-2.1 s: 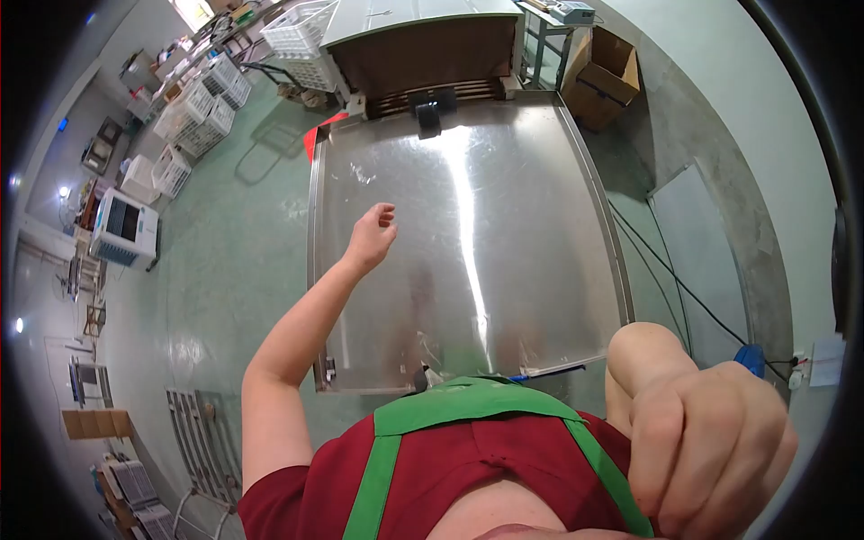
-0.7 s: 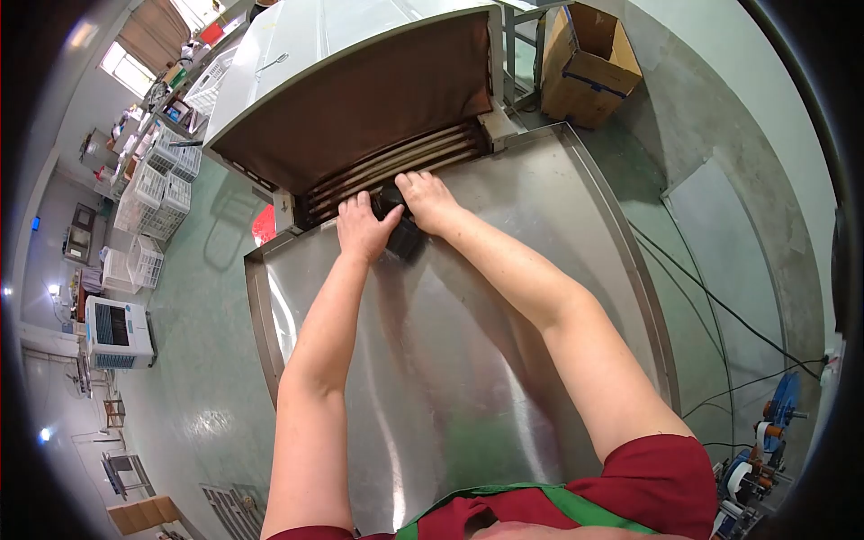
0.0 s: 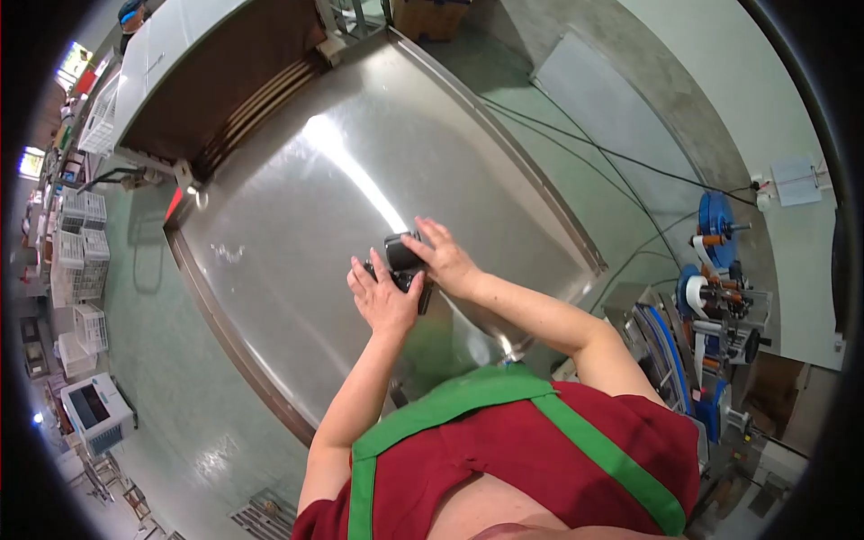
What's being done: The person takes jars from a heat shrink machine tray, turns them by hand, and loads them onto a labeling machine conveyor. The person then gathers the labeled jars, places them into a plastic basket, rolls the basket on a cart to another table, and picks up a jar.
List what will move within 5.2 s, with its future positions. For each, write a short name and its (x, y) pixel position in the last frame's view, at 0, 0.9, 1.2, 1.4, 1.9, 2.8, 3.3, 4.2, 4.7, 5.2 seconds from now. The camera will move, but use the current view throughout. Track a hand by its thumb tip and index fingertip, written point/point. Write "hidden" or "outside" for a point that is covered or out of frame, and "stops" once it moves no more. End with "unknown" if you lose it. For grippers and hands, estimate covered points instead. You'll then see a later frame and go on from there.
black jar: (402, 250) (394, 235) (394, 235) (399, 227) (426, 342) (456, 369) (691, 357) hidden hidden hidden
black jar: (409, 282) (423, 318) (422, 316) (422, 316) (422, 316) (422, 316) (422, 316) (422, 316) (434, 322) (539, 389)
black jar: (374, 274) (359, 318) stops
left hand: (417, 274)/(370, 248) (378, 326)/(341, 304) (393, 279)/(346, 240) (408, 251)/(380, 207) (455, 370)/(420, 304) (471, 395)/(450, 333) (461, 379)/(443, 336) (443, 358)/(398, 344) (458, 335)/(421, 309) (542, 417)/(539, 356)
right hand: (426, 262)/(414, 229) (424, 341)/(423, 306) (448, 315)/(455, 283) (462, 303)/(464, 278) (425, 389)/(420, 310) (453, 405)/(457, 344) (696, 355)/(697, 349) (658, 312)/(676, 319) (604, 351)/(611, 330) (531, 418)/(535, 364)

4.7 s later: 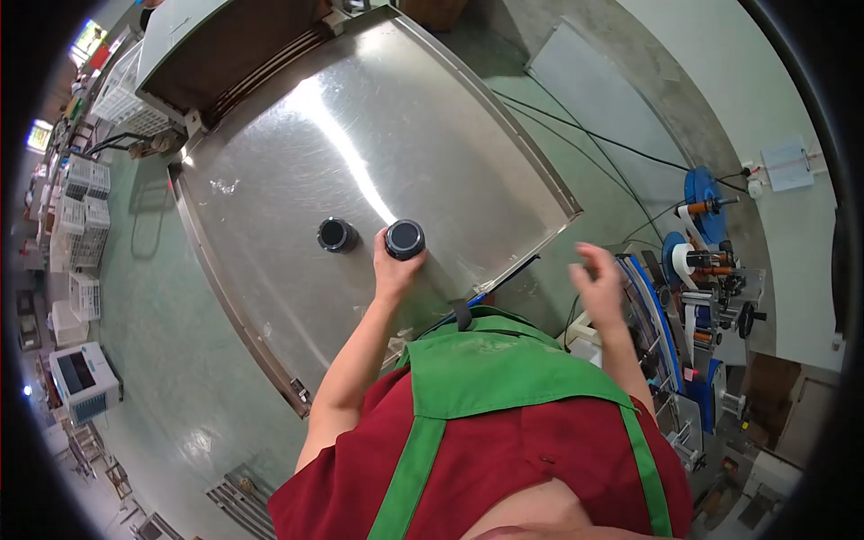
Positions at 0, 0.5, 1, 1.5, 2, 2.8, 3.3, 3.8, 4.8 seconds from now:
black jar: (404, 240) (498, 274) (555, 275) (656, 277) hidden hidden hidden hidden hidden
black jar: (336, 235) (336, 235) (336, 235) (336, 235) (338, 239) (511, 291) (547, 289) (619, 272) hidden
left hand: (427, 254)/(393, 229) (503, 310)/(499, 248) (552, 310)/(548, 233) (417, 265)/(399, 242) (362, 252)/(304, 239) (509, 327)/(508, 256) (543, 328)/(542, 261) (528, 288)/(521, 229) (281, 110)/(259, 92)
right hand: (577, 272)/(584, 251) (490, 305)/(490, 239) (550, 296)/(567, 248) (663, 268)/(667, 276) (654, 268)/(677, 282) (506, 336)/(511, 249) (533, 326)/(551, 256) (625, 273)/(631, 265) (669, 273)/(679, 292)

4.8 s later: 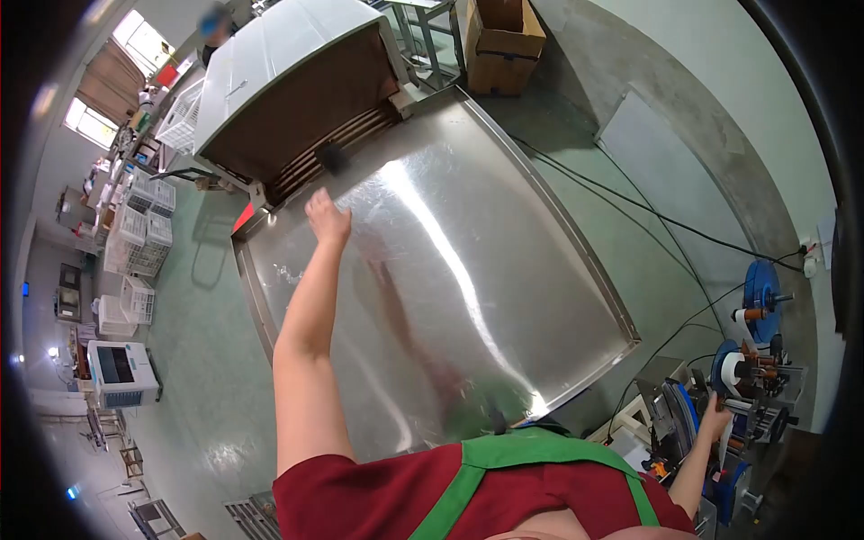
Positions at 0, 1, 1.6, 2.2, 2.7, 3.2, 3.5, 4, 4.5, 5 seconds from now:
black jar: (331, 158) (386, 203) (614, 393) (723, 422) (700, 401) (715, 433) (715, 433) hidden hidden hidden
left hand: (347, 211)/(323, 189) (403, 219)/(382, 189) (616, 421)/(623, 365) (680, 428)/(702, 375) (581, 390)/(577, 358) (605, 382)/(609, 353) (566, 416)/(569, 388) outside outside (205, 508)/(202, 503)
right hand: (712, 395)/(718, 411) (584, 396)/(597, 373) (597, 434)/(635, 368) (721, 425)/(724, 415) (694, 398)/(704, 406) (629, 472)/(613, 476) (602, 480)/(595, 473) (469, 528)/(464, 523) outside (244, 449)/(247, 441)

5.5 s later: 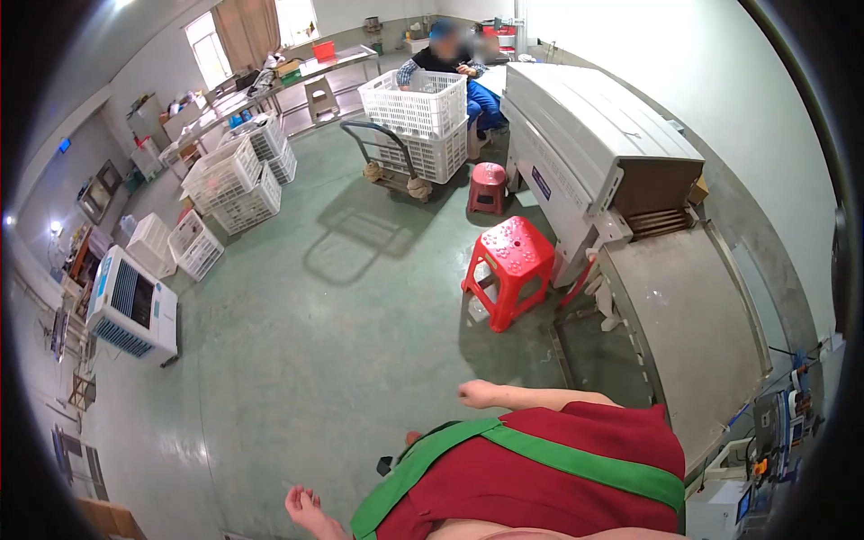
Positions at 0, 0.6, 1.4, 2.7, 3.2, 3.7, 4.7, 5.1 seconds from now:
left hand: (302, 492)/(294, 487) (288, 309)/(287, 307) (262, 203)/(262, 202) (315, 100)/(316, 101) (322, 105)/(322, 106) (372, 80)/(374, 81) (387, 79)/(387, 82) (395, 97)/(400, 101)
right hand: (466, 404)/(465, 399) (464, 323)/(468, 327) (371, 224)/(377, 229) (369, 74)/(372, 76) (386, 86)/(387, 89) (370, 86)/(368, 90) (377, 108)/(384, 112) (383, 110)/(391, 110)

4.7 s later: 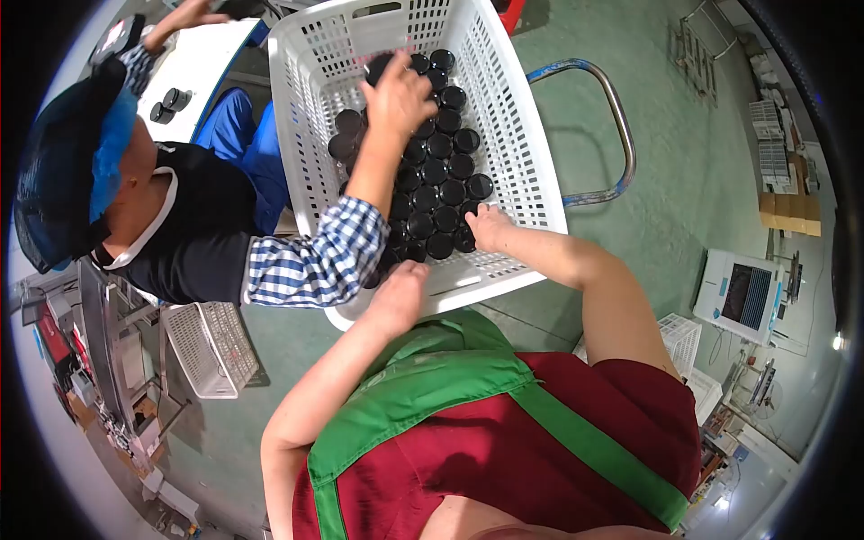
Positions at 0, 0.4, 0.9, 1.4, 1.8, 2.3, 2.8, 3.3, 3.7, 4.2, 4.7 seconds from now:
black jar: hidden hidden (382, 239) (197, 415) (114, 357) (86, 251) (122, 167) (133, 149) (131, 141) hidden hidden
black jar: hidden (463, 235) (454, 210) (292, 363) (149, 360) (103, 235) (143, 153) (143, 140) (143, 133) hidden hidden
left hand: (415, 288)/(424, 272) (381, 280)/(376, 264) (390, 276)/(386, 255) (200, 420)/(209, 367) (114, 355)/(118, 339) (87, 245)/(90, 242) (132, 168)/(123, 162) (141, 154)/(133, 141) (132, 179)/(124, 168) (168, 308)/(171, 306) (274, 287)/(270, 253)
right hand: (482, 242)/(473, 219) (462, 239)/(449, 215) (456, 224)/(456, 190) (286, 391)/(284, 317) (148, 372)/(143, 340) (95, 246)/(108, 221) (139, 164)/(144, 142) (139, 154)/(145, 128) (104, 248)/(107, 241) (195, 346)/(201, 338) (417, 356)/(443, 345)

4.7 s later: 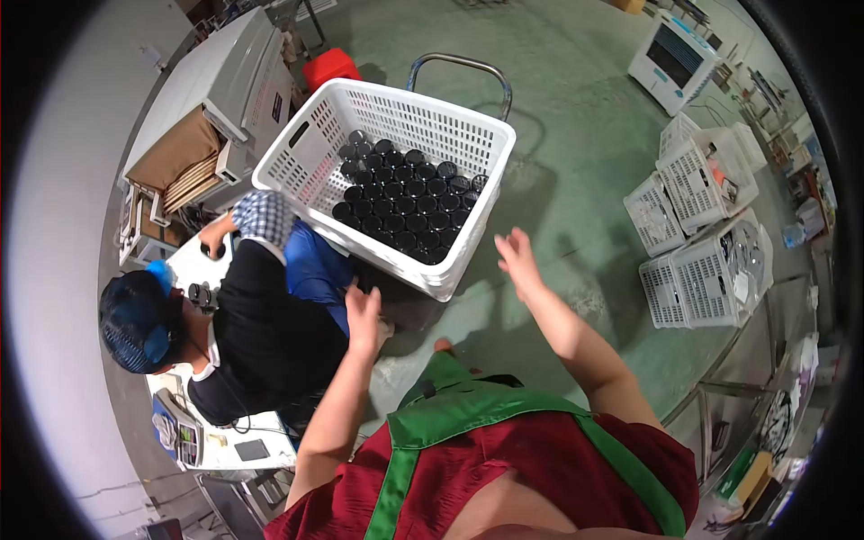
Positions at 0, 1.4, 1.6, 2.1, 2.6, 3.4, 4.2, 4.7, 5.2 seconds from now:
left hand: (375, 291)/(357, 285) (475, 126)/(444, 128) (483, 116)/(454, 110) (474, 130)/(451, 123) (445, 128)/(455, 149) (463, 146)/(488, 149) (444, 121)/(472, 124) stops
right hand: (496, 240)/(510, 233) (540, 73)/(535, 77) (518, 57)/(510, 58) (483, 61)/(477, 69) (435, 34)/(431, 41) (333, 60)/(330, 68) (306, 109)/(305, 116) (335, 152)/(354, 160) (335, 154)/(354, 162)

